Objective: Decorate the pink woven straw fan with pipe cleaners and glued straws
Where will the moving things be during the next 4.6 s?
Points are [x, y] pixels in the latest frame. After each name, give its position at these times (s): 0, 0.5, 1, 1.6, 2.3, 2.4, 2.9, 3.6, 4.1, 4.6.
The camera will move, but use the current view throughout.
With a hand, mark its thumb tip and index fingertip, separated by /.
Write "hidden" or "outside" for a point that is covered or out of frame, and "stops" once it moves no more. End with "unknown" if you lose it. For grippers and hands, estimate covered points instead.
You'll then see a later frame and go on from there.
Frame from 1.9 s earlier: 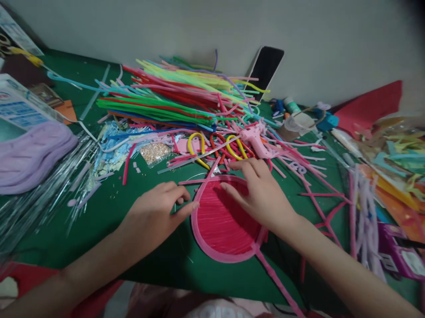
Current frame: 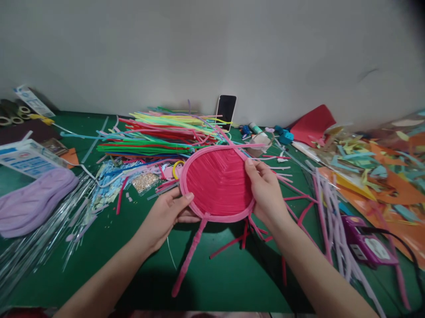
pink round woven fan with handle: [218, 184] [208, 185] [209, 188] [208, 185] [227, 192] [226, 192] [222, 194] [212, 180] [203, 199] [197, 224]
left hand: [198, 194]/[200, 193] [198, 197]/[197, 188] [201, 202]/[200, 191] [195, 201]/[197, 198] [195, 200]/[200, 192] [195, 201]/[200, 193] [191, 195]/[198, 193] [188, 192]/[192, 183] [180, 187]/[184, 178] [189, 184]/[193, 185]
right hand: [245, 157]/[242, 164] [203, 215]/[201, 215] [204, 214]/[200, 215] [211, 211]/[208, 210] [252, 191]/[245, 182] [251, 191]/[244, 181] [247, 188]/[240, 182] [210, 212]/[208, 215] [207, 238]/[205, 230] [222, 183]/[215, 183]

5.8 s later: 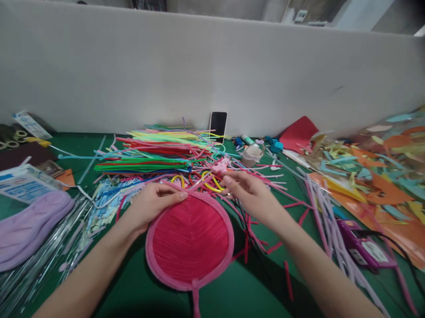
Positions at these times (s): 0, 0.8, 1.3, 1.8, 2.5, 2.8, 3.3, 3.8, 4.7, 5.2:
pink round woven fan with handle: [190, 240] [163, 251] [165, 250] [167, 247] [172, 246] [178, 245] [183, 245] [186, 245] [190, 249] [191, 251]
large scissors with red and yellow handles: [203, 191] [203, 191] [201, 190] [241, 195] [241, 162] [201, 185] [165, 181] [180, 168] [183, 165] [183, 171]
left hand: [191, 196]/[188, 199] [162, 203]/[155, 207] [161, 203]/[156, 208] [164, 202]/[159, 206] [169, 199]/[166, 202] [176, 202]/[176, 203] [181, 204]/[179, 201] [183, 205]/[181, 200] [187, 206]/[185, 203] unknown
right hand: [221, 180]/[218, 181] [223, 187]/[220, 187] [212, 187]/[214, 185] [224, 160]/[244, 174] [288, 93]/[270, 127] [249, 130]/[229, 148] [198, 122]/[198, 133] [194, 96]/[183, 126] [168, 120]/[172, 140] [169, 131]/[176, 146]

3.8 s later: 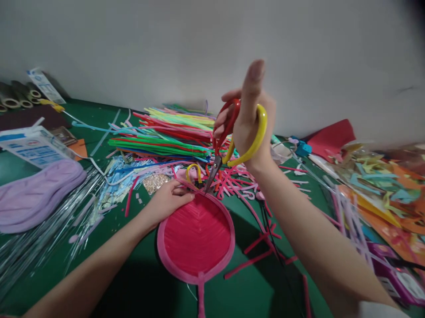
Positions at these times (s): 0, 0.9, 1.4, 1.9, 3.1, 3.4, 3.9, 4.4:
pink round woven fan with handle: [197, 237] [200, 241] [202, 243] [202, 243] [201, 241] [199, 250] [198, 255] [193, 254]
large scissors with red and yellow handles: [224, 155] [209, 152] [205, 159] [205, 160] [210, 157] stops
right hand: [264, 54]/[222, 103] [197, 95]/[197, 121] [194, 111]/[198, 129] [195, 121]/[200, 129] [208, 106]/[201, 129] [213, 105]/[205, 126] [211, 104]/[203, 126] [203, 106]/[200, 129]

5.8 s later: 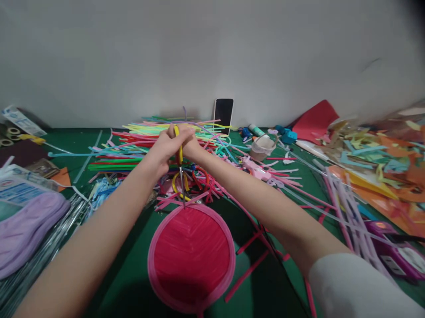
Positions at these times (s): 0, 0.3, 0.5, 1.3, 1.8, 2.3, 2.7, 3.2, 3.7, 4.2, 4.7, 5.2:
pink round woven fan with handle: [192, 258] [192, 258] [192, 258] [197, 251] [192, 266] [197, 272] [194, 278] [193, 273] [203, 267] [204, 274] [205, 271] [198, 197]
large scissors with red and yellow handles: hidden hidden hidden [243, 197] [236, 238] stops

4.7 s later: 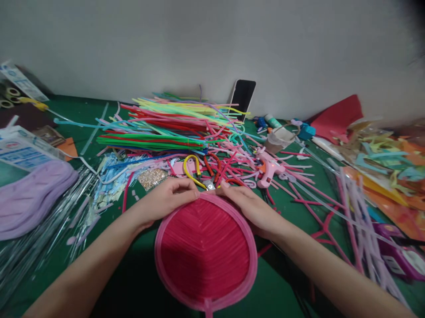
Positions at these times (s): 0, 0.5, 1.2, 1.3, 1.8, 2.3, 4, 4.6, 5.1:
pink round woven fan with handle: [206, 251] [206, 184] [210, 166] [213, 165] [216, 166] [209, 159] [149, 135] [200, 213] [208, 202]
long pink pipe cleaner: hidden hidden hidden hidden hidden hidden hidden [197, 130] [214, 102]
left hand: [202, 195]/[197, 202] [162, 146]/[187, 169] [209, 202]/[207, 191] [209, 201]/[208, 186] [211, 209]/[202, 211] [204, 193]/[206, 188] [146, 155]/[151, 157] [193, 215]/[190, 220] [172, 209]/[166, 215]
right hand: [217, 182]/[204, 198] [234, 174]/[228, 175] [207, 179]/[197, 178] [224, 167]/[212, 169] [197, 181]/[191, 182] [373, 163]/[355, 170] [281, 192]/[273, 194] [209, 137]/[208, 128] [254, 104]/[253, 104]

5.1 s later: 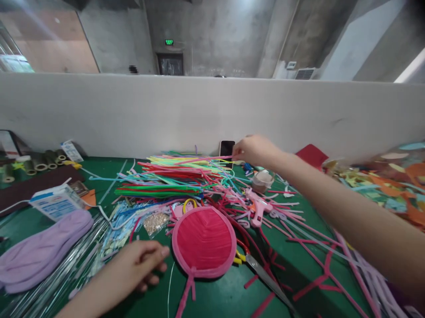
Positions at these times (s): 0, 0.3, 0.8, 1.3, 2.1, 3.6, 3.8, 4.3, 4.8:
pink round woven fan with handle: [204, 242] [204, 242] [204, 242] [204, 242] [205, 239] [203, 237] [203, 237] [201, 252] [201, 254]
long pink pipe cleaner: [207, 159] [218, 198] [219, 217] [225, 216] [217, 210] [216, 222] [215, 221] [213, 235] [209, 234]
left hand: [174, 250]/[169, 260] [183, 227]/[179, 210] [197, 262]/[189, 262] [185, 270]/[176, 266] [191, 260]/[175, 240] [195, 258]/[189, 251] [197, 259]/[189, 249] [189, 276]/[181, 237] [173, 308]/[188, 286]
right hand: [235, 159]/[235, 159] [248, 183]/[253, 186] [224, 220]/[223, 211] [206, 244]/[203, 248] [201, 241]/[198, 244] [197, 231]/[196, 233] [194, 232]/[193, 232] [190, 246]/[190, 248] [187, 246]/[186, 247]

